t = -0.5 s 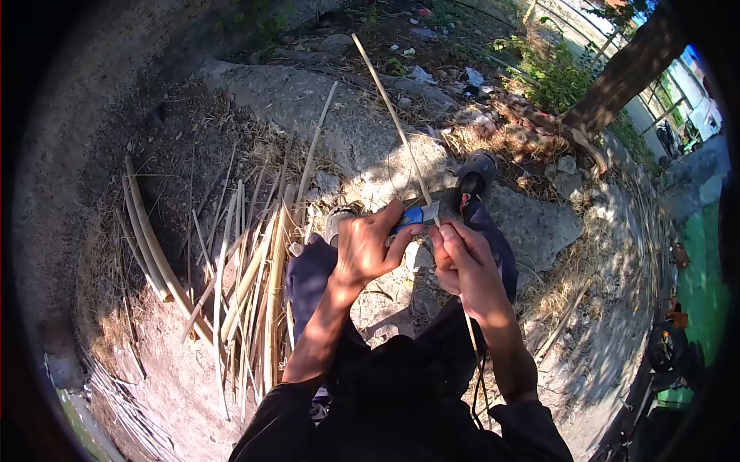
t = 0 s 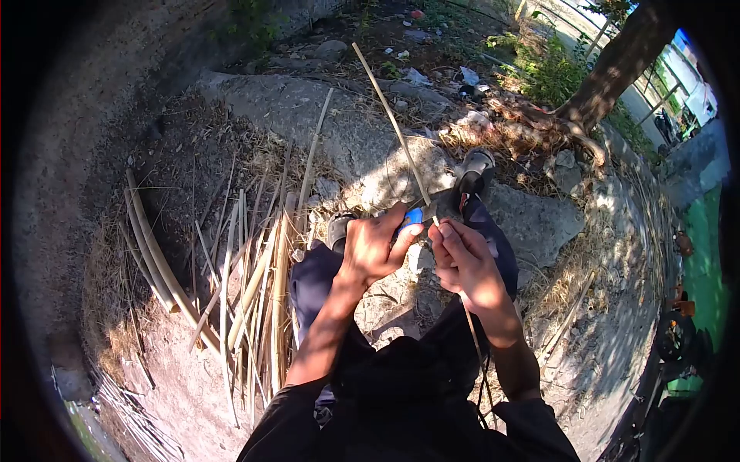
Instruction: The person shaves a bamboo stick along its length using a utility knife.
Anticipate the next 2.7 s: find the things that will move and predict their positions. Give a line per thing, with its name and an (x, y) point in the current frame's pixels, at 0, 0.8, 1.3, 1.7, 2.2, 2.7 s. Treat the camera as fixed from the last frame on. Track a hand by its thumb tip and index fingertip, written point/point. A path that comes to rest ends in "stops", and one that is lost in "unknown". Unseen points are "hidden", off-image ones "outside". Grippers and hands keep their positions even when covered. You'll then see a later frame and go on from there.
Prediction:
thin bamboo stick: (424, 194) (451, 204) (411, 207) (423, 194) (444, 187) (426, 218)
blue utility knife: (412, 217) (316, 185) (397, 232) (404, 221) (424, 217) (302, 134)
left hand: (423, 228)/(404, 220) (318, 186)/(326, 200) (406, 238)/(388, 234) (415, 232)/(387, 222) (431, 226)/(406, 223) (307, 136)/(312, 160)
right hand: (444, 226)/(432, 241) (470, 242)/(455, 258) (435, 240)/(420, 255) (445, 235)/(435, 258) (465, 231)/(452, 251) (458, 250)/(447, 270)

